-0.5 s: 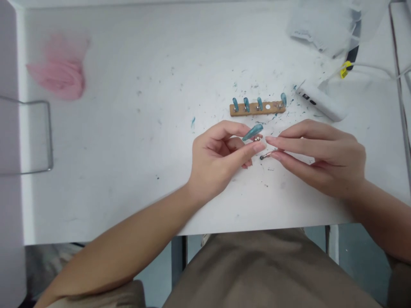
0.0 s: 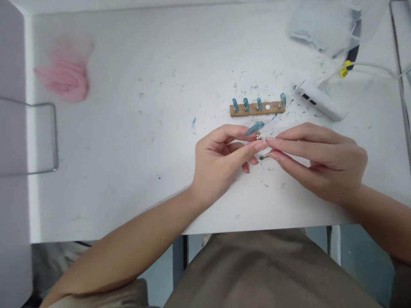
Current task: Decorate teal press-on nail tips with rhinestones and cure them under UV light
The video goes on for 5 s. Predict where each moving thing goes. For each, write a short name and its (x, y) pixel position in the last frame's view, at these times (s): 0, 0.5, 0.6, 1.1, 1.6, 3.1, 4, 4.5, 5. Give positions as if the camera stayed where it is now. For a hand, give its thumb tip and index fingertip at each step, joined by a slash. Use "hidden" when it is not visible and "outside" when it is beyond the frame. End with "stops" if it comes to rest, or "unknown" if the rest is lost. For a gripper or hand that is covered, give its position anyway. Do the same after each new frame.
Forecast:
wooden nail tip holder strip: (258, 109) (258, 109) (258, 109) (258, 109) (258, 109) (288, 120) (284, 117) (294, 120) (296, 120)
teal nail tip on metal stand: (256, 129) (264, 130) (267, 126) (289, 128) (306, 124) (309, 107) (302, 100) (314, 106) (316, 106)
teal nail tip on metal stand: (259, 104) (259, 104) (259, 104) (259, 104) (259, 104) (296, 113) (291, 109) (300, 118) (302, 118)
left hand: (280, 152)/(256, 139) (277, 148)/(261, 137) (273, 149)/(266, 135) (278, 174)/(289, 129) (240, 130)/(224, 86) (277, 160)/(247, 118) (271, 158)/(246, 115) (272, 158)/(249, 121) (275, 161)/(251, 124)
right hand: (274, 152)/(263, 151) (273, 148)/(256, 147) (273, 145)/(259, 144) (284, 138)/(286, 137) (296, 128)/(304, 114) (309, 115)/(308, 108) (300, 121)/(292, 113) (309, 117)/(304, 104) (309, 114)/(308, 106)

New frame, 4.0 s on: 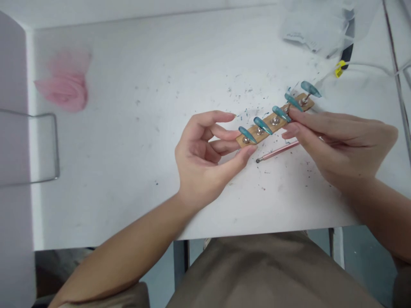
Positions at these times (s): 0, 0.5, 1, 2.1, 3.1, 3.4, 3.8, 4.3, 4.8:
wooden nail tip holder strip: (275, 122) (285, 125) (287, 126) (288, 128) (242, 101) (234, 106) (236, 104) stops
teal nail tip on metal stand: (293, 104) (305, 110) (308, 110) (310, 110) (253, 79) (242, 90) stops
teal nail tip on metal stand: (281, 115) (290, 123) (292, 123) (292, 124) (295, 131) (282, 143) (278, 148) (281, 143) (283, 144)
left hand: (264, 164)/(237, 122) (264, 163)/(240, 128) (267, 167)/(242, 130) (265, 165)/(242, 134) (234, 134)/(200, 111) (231, 131)/(202, 101) (236, 137)/(195, 90) (227, 140)/(228, 130) (272, 157)/(276, 141)
right hand: (292, 124)/(284, 118) (301, 122)/(294, 109) (301, 118)/(299, 110) (286, 137)/(280, 128) (289, 138)/(290, 128) (283, 143)/(277, 140) (282, 147)/(277, 146) (283, 145)/(278, 141) (279, 151)/(276, 144)

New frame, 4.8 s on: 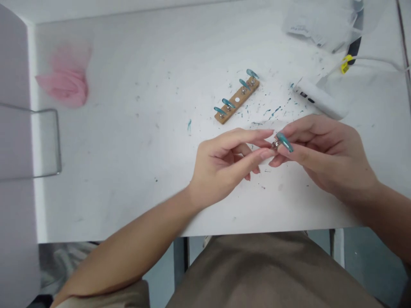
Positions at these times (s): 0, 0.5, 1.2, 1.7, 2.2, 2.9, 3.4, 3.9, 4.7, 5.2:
white handheld UV lamp: (319, 98) (319, 98) (320, 98) (343, 84) (386, 58) (319, 94) (314, 95) stops
teal nail tip on metal stand: (284, 142) (276, 146) (258, 146) (270, 160) (266, 153) (260, 144) (251, 137) stops
pink metal-tipped nail art pen: (274, 151) (274, 151) (274, 151) (274, 151) (274, 151) (274, 151) (277, 149) (294, 133) (274, 149) (272, 152)
left hand: (272, 155)/(277, 139) (274, 162)/(278, 156) (264, 149)/(261, 143) (271, 163)/(272, 165) (268, 157)/(265, 162) (263, 151)/(260, 153) (261, 144)/(260, 141) (259, 143)/(256, 135) (260, 145)/(257, 140) (262, 145)/(257, 138)
right hand: (279, 148)/(277, 141) (277, 152)/(275, 149) (309, 115)/(323, 94) unknown

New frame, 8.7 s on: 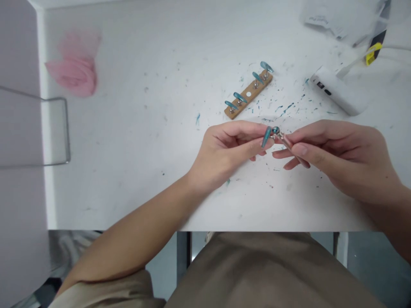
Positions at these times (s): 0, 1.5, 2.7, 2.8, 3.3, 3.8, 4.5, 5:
teal nail tip on metal stand: (266, 136) (265, 129) stops
pink metal-tipped nail art pen: (292, 148) (295, 148) (293, 149) (293, 149) (295, 150) (301, 145) (294, 145) (292, 144)
left hand: (274, 144)/(272, 136) (274, 139)/(267, 132) (275, 141)/(266, 136) (276, 141)/(265, 136) (275, 142)/(264, 136) (274, 139)/(264, 131) (275, 142)/(269, 135) (276, 141)/(271, 136)
right hand: (291, 148)/(281, 143) (293, 148)/(290, 141) (291, 151)/(286, 146) (292, 151)/(286, 145) (292, 151)/(289, 145) (295, 150)/(297, 132) (291, 151)/(291, 135) (289, 150)/(288, 138)

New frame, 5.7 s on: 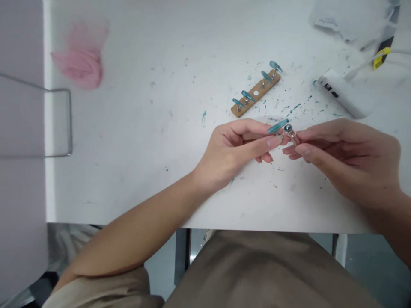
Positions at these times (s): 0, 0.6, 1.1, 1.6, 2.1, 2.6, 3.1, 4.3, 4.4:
pink metal-tipped nail art pen: (299, 146) (296, 149) (298, 146) (295, 149) (292, 151) (293, 151) (298, 148) (292, 151) (291, 152)
left hand: (291, 142)/(278, 141) (290, 141)/(277, 141) (290, 143)/(277, 141) (294, 142)/(280, 138) (292, 142)/(279, 137) (291, 142)/(280, 136) (288, 139)/(282, 129) stops
right hand: (296, 152)/(294, 140) (294, 154)/(291, 142) (295, 151)/(295, 141) (294, 154)/(290, 143) (292, 156)/(287, 147) (292, 157)/(289, 147) (294, 157)/(291, 144) (293, 154)/(286, 147) (292, 155)/(286, 150)

